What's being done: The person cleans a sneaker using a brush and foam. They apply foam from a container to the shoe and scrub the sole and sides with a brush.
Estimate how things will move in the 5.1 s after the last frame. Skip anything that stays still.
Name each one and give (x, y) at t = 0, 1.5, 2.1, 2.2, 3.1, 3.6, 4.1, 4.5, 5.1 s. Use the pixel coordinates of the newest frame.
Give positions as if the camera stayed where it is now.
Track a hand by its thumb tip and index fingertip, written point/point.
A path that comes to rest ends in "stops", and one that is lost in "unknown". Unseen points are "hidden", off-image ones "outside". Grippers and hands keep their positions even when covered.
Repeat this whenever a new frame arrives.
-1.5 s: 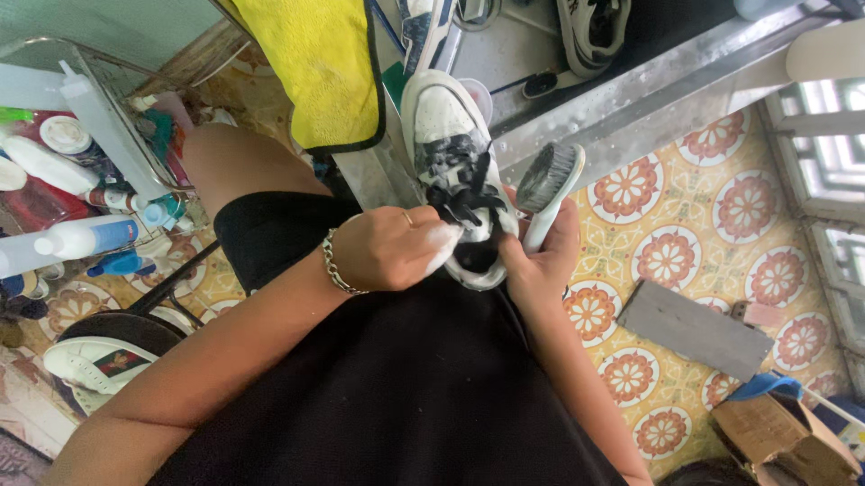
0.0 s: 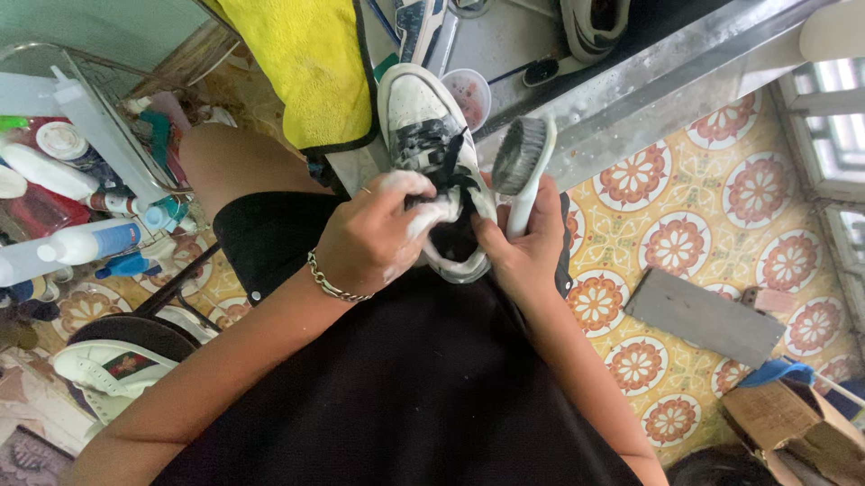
white sneaker with black laces: (435, 169) (382, 108) (404, 148) (406, 159) (404, 112) (198, 38) (281, 32) (321, 36) (428, 53)
white-handled scrub brush: (523, 169) (466, 163) (482, 165) (485, 174) (524, 143) (609, 130) (482, 81) (498, 99) (534, 138)
black and green insole: hidden hidden hidden hidden hidden (526, 159) (510, 89) (499, 40) (499, 40)
left hand: (430, 211)/(441, 200) (379, 163)/(387, 133) (385, 175)/(370, 133) (390, 188)/(376, 145) (401, 171)/(375, 109) (174, 89)/(204, 57) (216, 58)/(299, 35) (273, 53)/(333, 39) (412, 76)/(405, 65)
right hand: (479, 216)/(508, 173) (424, 209)/(432, 192) (413, 203)/(417, 181) (416, 204)/(421, 184) (447, 200)/(465, 181) (582, 170)/(603, 141) (490, 111)/(509, 75) (454, 137)/(461, 111) (546, 170)/(544, 120)

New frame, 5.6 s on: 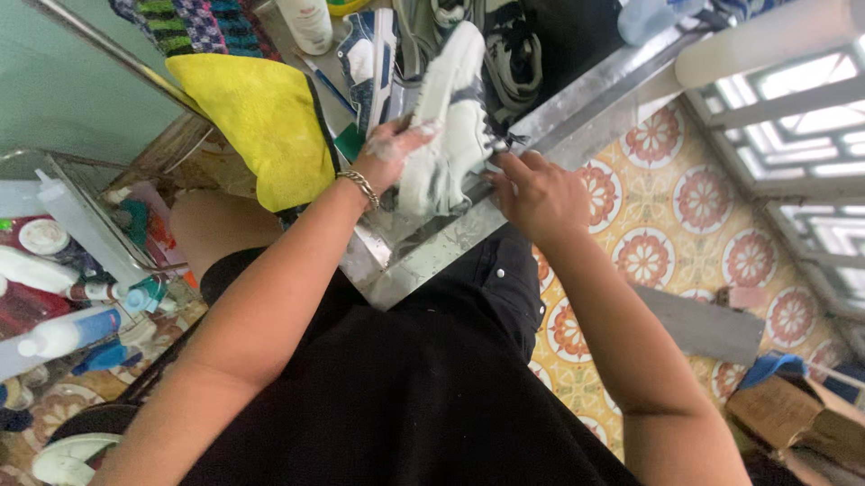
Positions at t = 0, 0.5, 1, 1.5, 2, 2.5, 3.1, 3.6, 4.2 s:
white-handled scrub brush: (497, 165) (474, 189) (493, 167) (468, 193) (490, 178) (463, 190) (475, 170) (504, 167) (474, 191)
right hand: (489, 182)/(495, 165) (473, 195)/(470, 173) (480, 180)/(483, 166) (467, 196)/(467, 181) (475, 188)/(480, 176) (466, 193)/(466, 178) (470, 183)/(470, 164) (498, 182)/(495, 166) (469, 193)/(474, 179)

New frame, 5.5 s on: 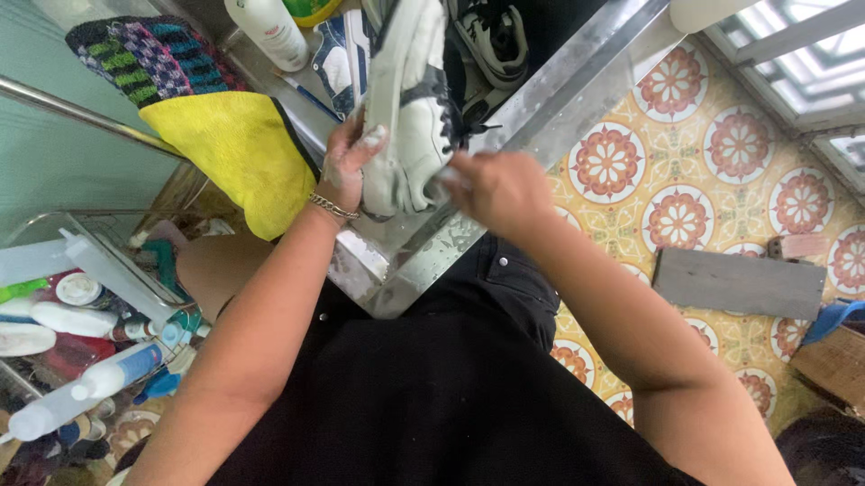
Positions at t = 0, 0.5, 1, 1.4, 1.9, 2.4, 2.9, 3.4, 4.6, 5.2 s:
white sneaker with black laces: (409, 111) (416, 117) (397, 110) (398, 112) (393, 110) (405, 112) (402, 110) (400, 110) (423, 125) (413, 119)
white-handled scrub brush: (446, 180) (457, 200) (455, 172) (455, 173) (464, 173) (460, 170) (460, 187) (462, 193) (463, 186) (456, 181)
left hand: (379, 134)/(387, 104) (380, 149)/(384, 106) (376, 162)/(357, 97) (379, 166)/(357, 102) (371, 159)/(353, 97) (380, 161)/(361, 96) (376, 156)/(361, 92) (378, 162)/(364, 101) (391, 183)/(383, 126) (376, 154)/(381, 95)
right hand: (442, 182)/(455, 172) (451, 208)/(457, 191) (453, 189)/(466, 166) (450, 193)/(463, 167) (464, 188)/(465, 165) (451, 197)/(470, 171) (453, 199)/(456, 184) (462, 193)/(462, 182) (455, 208)/(473, 190) (446, 199)/(463, 182)

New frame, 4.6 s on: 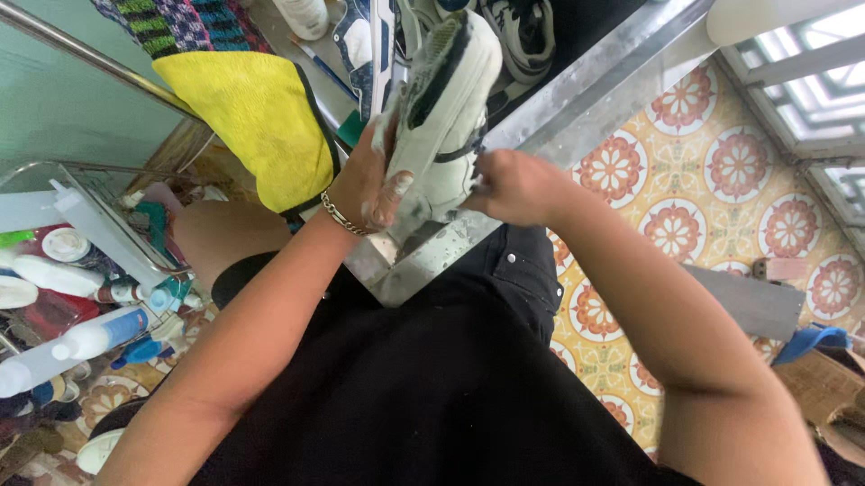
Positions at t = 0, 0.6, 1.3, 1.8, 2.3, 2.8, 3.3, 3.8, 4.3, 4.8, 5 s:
white sneaker with black laces: (443, 119) (435, 112) (402, 224) (400, 211) (405, 209) (403, 210) (402, 211) (400, 213) stops
white-handled scrub brush: (476, 185) (470, 180) (473, 201) (467, 222) (461, 184) (460, 223) (478, 190) (461, 209) (483, 187) (457, 185) (482, 188)
left hand: (405, 176)/(401, 116) (395, 146)/(402, 84) (373, 204)/(398, 170) (425, 254)/(406, 134) (420, 255)/(411, 126) (421, 258)/(416, 125) (422, 261)/(417, 123) (422, 259)/(417, 122) (422, 264)/(417, 130) (422, 259)/(418, 129) (419, 258)/(414, 134)
right hand: (467, 206)/(486, 189) (459, 197)/(477, 181) (467, 212)/(472, 194) (464, 235)/(463, 209) (455, 202)/(453, 180) (456, 222)/(456, 199) (465, 206)/(467, 182) (457, 216)/(457, 193) (474, 206)/(470, 182) (462, 208)/(459, 185) (465, 203)/(467, 180)

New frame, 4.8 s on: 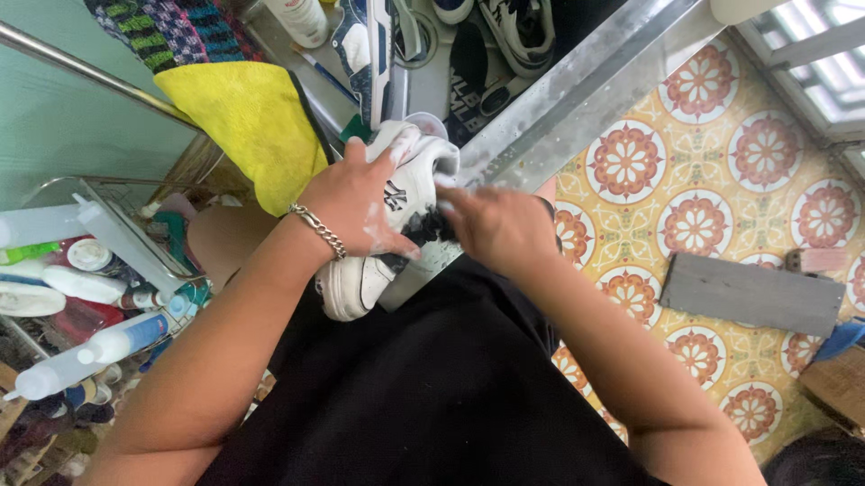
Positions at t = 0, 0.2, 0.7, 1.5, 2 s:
white-handled scrub brush: (446, 188) (470, 189) (453, 214) (464, 232) (465, 202)
right hand: (452, 210)/(448, 188) (454, 205)/(455, 181) (448, 221)/(450, 198) (455, 236)/(449, 213) (456, 218)/(454, 195)

